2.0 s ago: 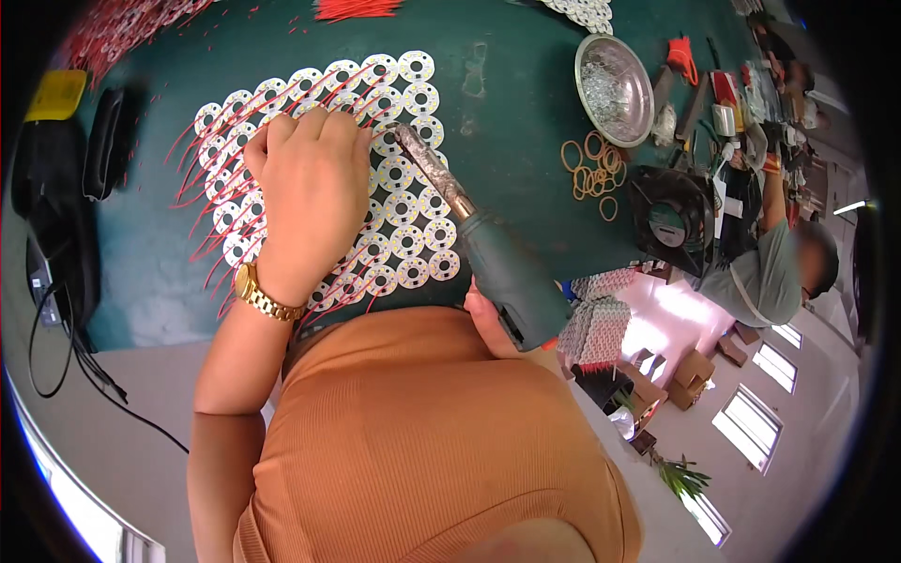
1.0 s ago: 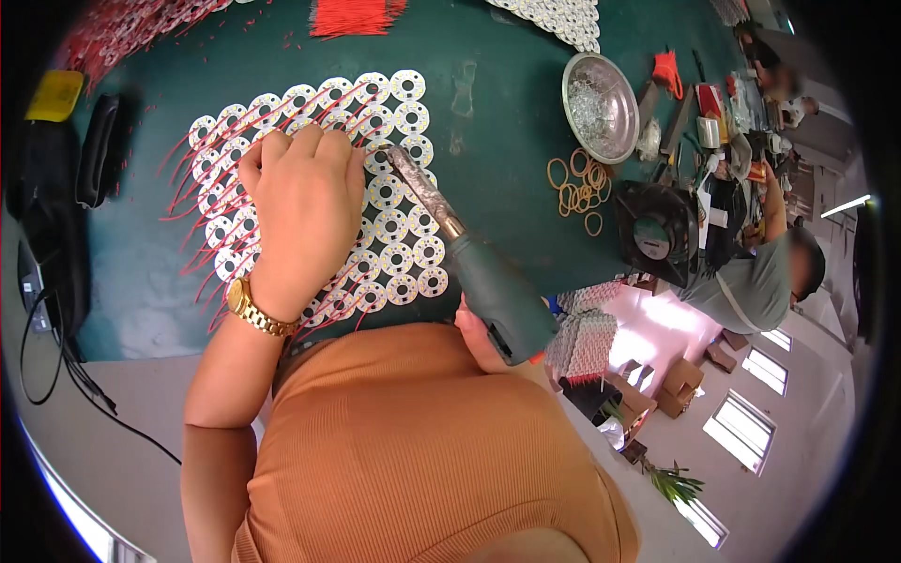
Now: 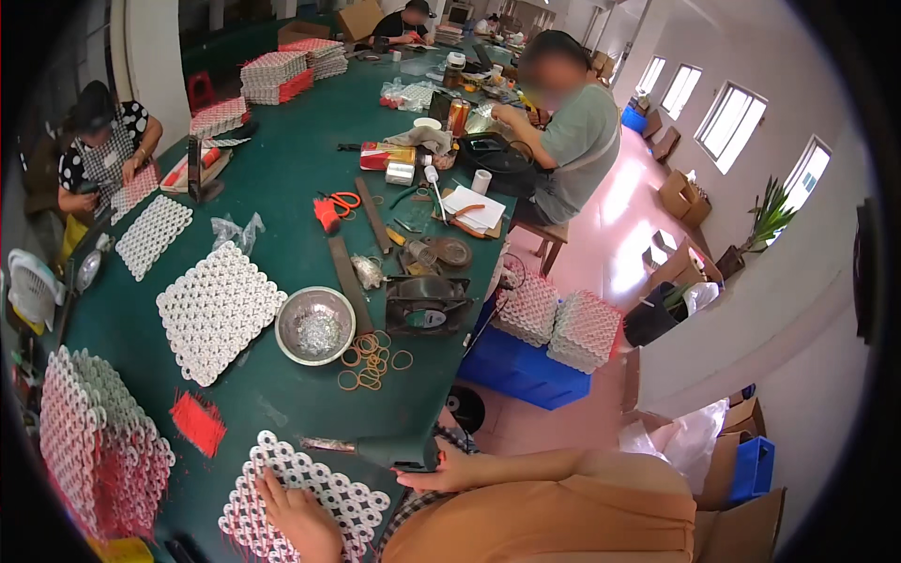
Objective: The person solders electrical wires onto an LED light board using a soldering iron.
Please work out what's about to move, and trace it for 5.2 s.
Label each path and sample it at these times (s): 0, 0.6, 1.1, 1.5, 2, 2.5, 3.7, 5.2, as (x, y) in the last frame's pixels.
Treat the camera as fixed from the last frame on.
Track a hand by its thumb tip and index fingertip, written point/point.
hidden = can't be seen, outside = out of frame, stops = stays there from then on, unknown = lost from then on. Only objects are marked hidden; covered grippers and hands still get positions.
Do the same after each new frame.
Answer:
soldering gun with dark green handle: (374, 450) (408, 460) (419, 472) (412, 477) (416, 479) (437, 458) (389, 481) (411, 458)
left hand: (310, 498)/(301, 493) (294, 490)/(291, 486) (305, 492)/(302, 494) (305, 491)/(302, 494) (304, 491)/(302, 494) (304, 488)/(302, 491) (196, 445)/(191, 439) (288, 520)/(292, 525)
right hand: (398, 481)/(387, 466) (433, 493)/(409, 480) (429, 483)/(423, 481) (428, 494)/(423, 492) (439, 512)/(417, 486) (447, 484)/(442, 476) (415, 505)/(390, 476) (426, 491)/(404, 473)

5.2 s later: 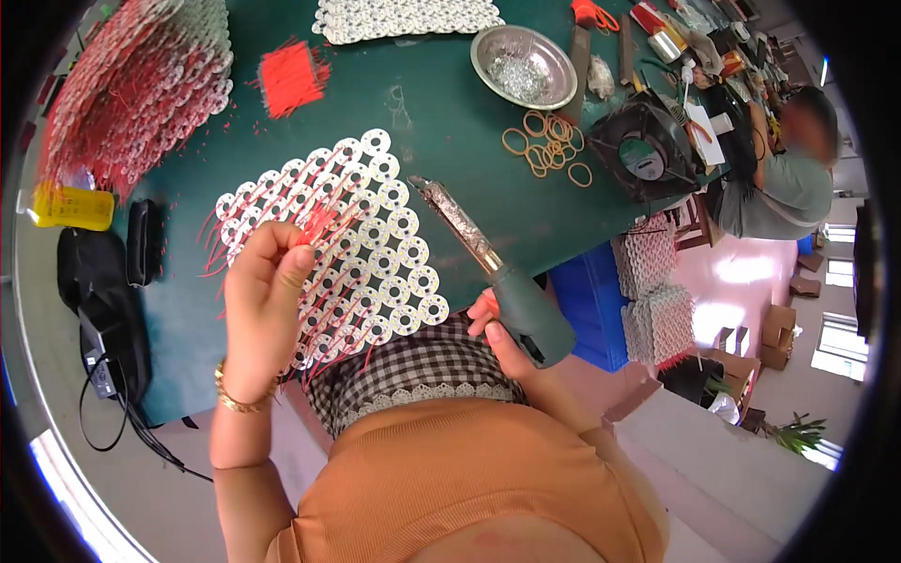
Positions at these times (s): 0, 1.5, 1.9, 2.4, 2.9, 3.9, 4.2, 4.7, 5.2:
soldering gun with dark green handle: (504, 281) (468, 321) (489, 309) (494, 320) (485, 324) (482, 322) (493, 324) (535, 327) (499, 344)
small bunch of red wires: (317, 225) (352, 240) (340, 234) (353, 242) (357, 243) (356, 243) (357, 242) (350, 245) (363, 268)
left hand: (306, 245)/(305, 255) (338, 259)/(331, 263) (331, 256)/(325, 255) (347, 261)/(340, 263) (351, 266)/(342, 267) (350, 262)/(344, 270) (353, 260)/(346, 268) (344, 264)/(339, 270) (347, 285)/(346, 290)
right hand: (484, 330)/(481, 291) (465, 357)/(468, 332) (476, 339)/(474, 333) (481, 357)/(479, 348) (477, 366)/(475, 345) (483, 364)/(481, 352) (477, 372)/(484, 345) (499, 356)/(501, 343) (480, 371)/(484, 360)

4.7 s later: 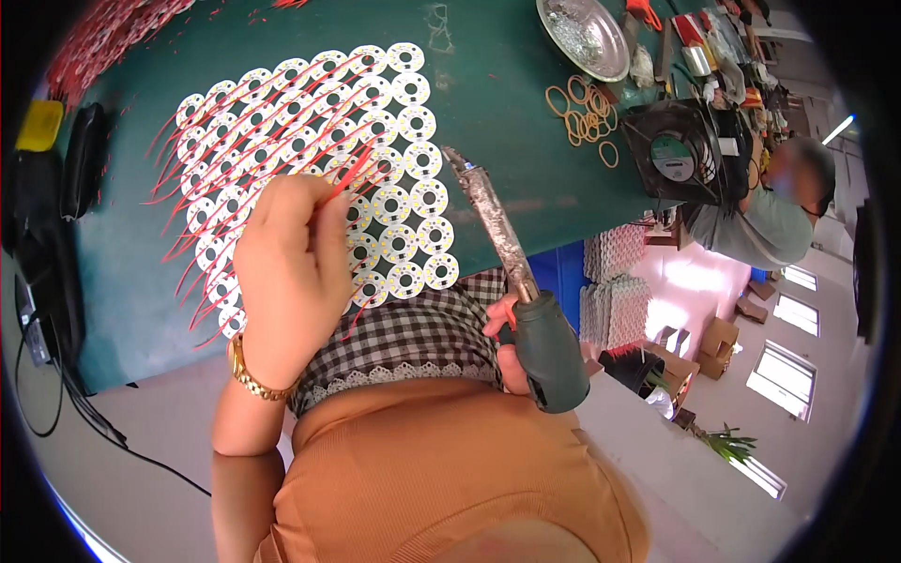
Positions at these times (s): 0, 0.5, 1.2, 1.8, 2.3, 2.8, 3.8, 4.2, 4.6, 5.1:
soldering gun with dark green handle: (532, 301) (492, 315) (478, 324) (519, 312) (464, 286) (469, 291) (531, 257) (514, 292) (518, 299) (480, 330)
small bunch of red wires: (349, 175) (361, 207) (360, 205) (355, 202) (393, 231) (395, 228) (393, 220) (346, 208) (356, 209) (364, 213)
left hand: (337, 198)/(329, 205) (336, 226)/(335, 233) (334, 224)/(335, 230) (329, 233)/(331, 234) (360, 236)/(349, 229) (357, 242)/(355, 228) (358, 234)/(360, 217) (334, 232)/(325, 221) (339, 226)/(331, 229) (344, 233)/(337, 240)
right hand: (490, 327)/(491, 312) (470, 343)/(474, 330) (461, 356)/(470, 334) (490, 300)/(472, 327) (443, 335)/(450, 305) (458, 328)/(452, 317) (512, 327)/(503, 283) (489, 328)/(479, 295) (499, 344)/(489, 313) (462, 358)/(470, 340)

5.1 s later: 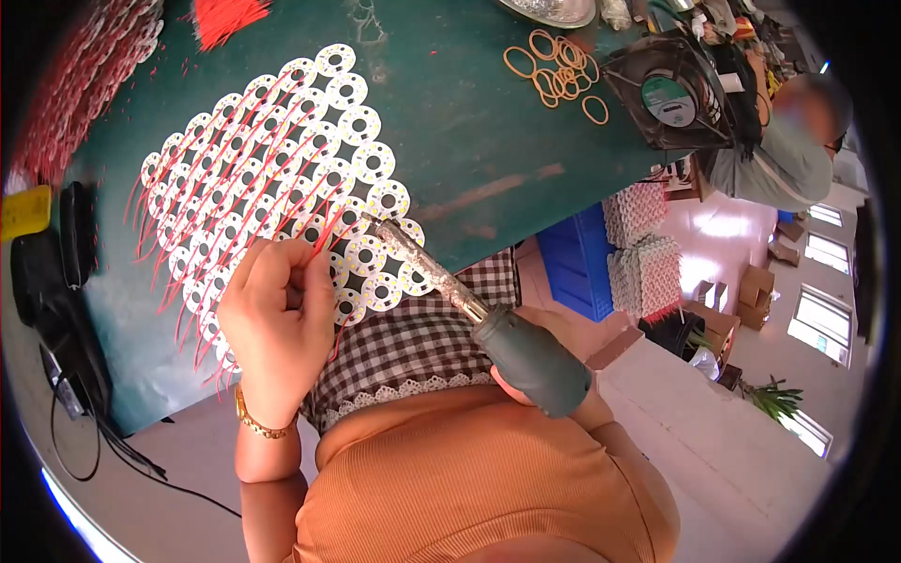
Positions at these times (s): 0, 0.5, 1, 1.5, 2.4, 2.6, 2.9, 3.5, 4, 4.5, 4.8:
soldering gun with dark green handle: (489, 324) (483, 325) (522, 315) (528, 324) (494, 328) (490, 330) (487, 335) (490, 336) (530, 327) (533, 338) (516, 335)
small bunch of red wires: (328, 231) (330, 231) (326, 235) (341, 265) (336, 267) (339, 265) (342, 267) (345, 266) (341, 266) (343, 269) (346, 261)
left hand: (313, 254)/(306, 264) (316, 256)/(311, 261) (316, 259)/(309, 263) (316, 285)/(305, 286) (310, 280)/(305, 292) (313, 279)/(308, 290) (318, 281)/(312, 291) (323, 280)/(314, 293) (321, 280)/(311, 291) (326, 290)/(319, 307) (332, 280)/(326, 292)
right hand: (473, 356)/(480, 335) (484, 335)/(490, 348) (481, 329)/(486, 322) (501, 357)/(488, 332) (483, 361)/(486, 347) (479, 365)/(484, 340) (476, 347)/(489, 354) (478, 357)/(502, 347) (508, 350)/(505, 348) (495, 337)/(497, 362) (496, 328)/(497, 362)

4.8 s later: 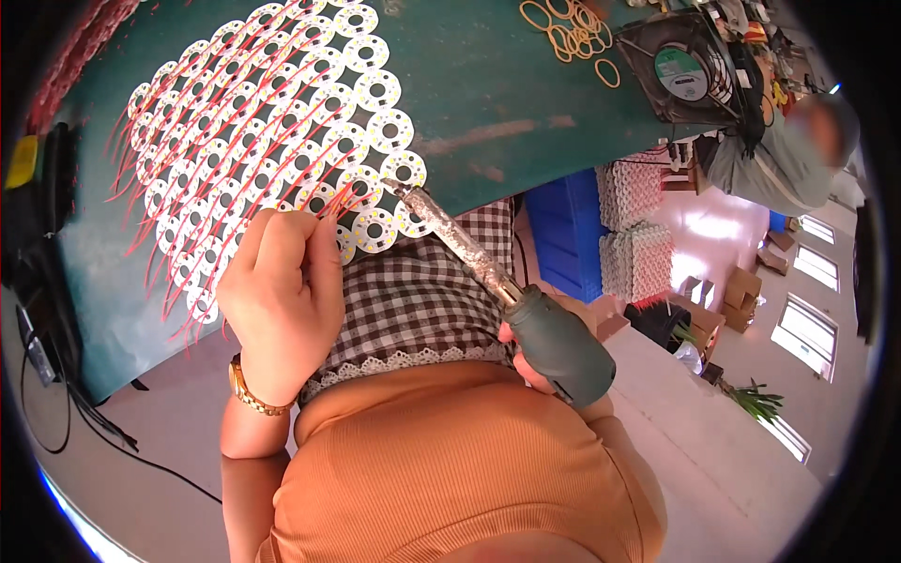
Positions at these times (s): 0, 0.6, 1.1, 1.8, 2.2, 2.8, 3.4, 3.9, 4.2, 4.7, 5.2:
soldering gun with dark green handle: (517, 301) (493, 310) (492, 312) (515, 326) (501, 320) (495, 326) (519, 328) (515, 301) (517, 299) (522, 320) (505, 322)
small bunch of red wires: (336, 203) (330, 211) (332, 212) (339, 240) (351, 233) (350, 232) (353, 230) (333, 236) (325, 244) (349, 232) (351, 234)
left hand: (320, 224)/(311, 236) (320, 228)/(312, 242) (318, 229)/(311, 244) (319, 256)/(311, 271) (324, 245)/(320, 262) (333, 250)/(323, 262) (332, 247)/(321, 257) (315, 251)/(308, 253) (312, 259)/(302, 253) (338, 250)/(330, 261) (342, 251)/(334, 265)
right hand: (496, 291)/(494, 330) (482, 349)/(495, 313) (490, 334)/(499, 333) (494, 354)/(503, 343) (492, 344)/(506, 332) (491, 341)/(504, 329) (493, 350)/(501, 331) (495, 349)/(491, 326) (494, 339)/(496, 320) (500, 356)/(506, 342) (501, 353)/(503, 328)

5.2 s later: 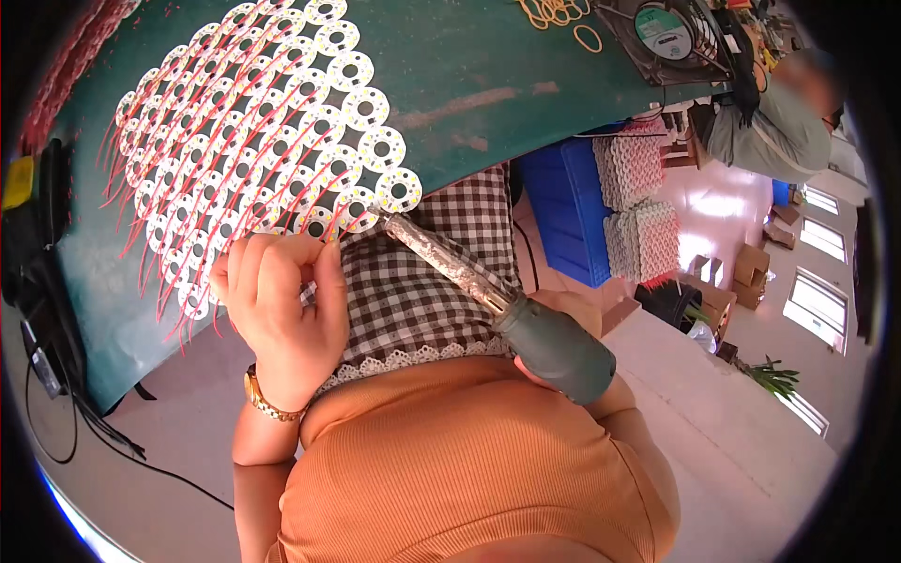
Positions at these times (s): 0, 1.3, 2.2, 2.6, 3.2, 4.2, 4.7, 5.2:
soldering gun with dark green handle: (507, 310) (527, 309) (512, 319) (522, 325) (547, 297) (577, 145) (580, 54) outside
small bunch of red wires: (334, 227) (374, 216) (368, 217) (373, 216) hidden hidden hidden hidden
left hand: (327, 245)/(318, 258) (351, 234)/(337, 246) (346, 240)/(332, 251) (350, 237)/(334, 249) (353, 270)/(307, 206) outside outside (270, 6)/(268, 10)
right hand: (505, 343)/(504, 316) (506, 336)/(513, 328) (504, 333)/(522, 334) (511, 344)/(516, 330) (517, 338)/(512, 316) (566, 213)/(539, 169) (590, 122)/(547, 87) (540, 48)/(499, 13)

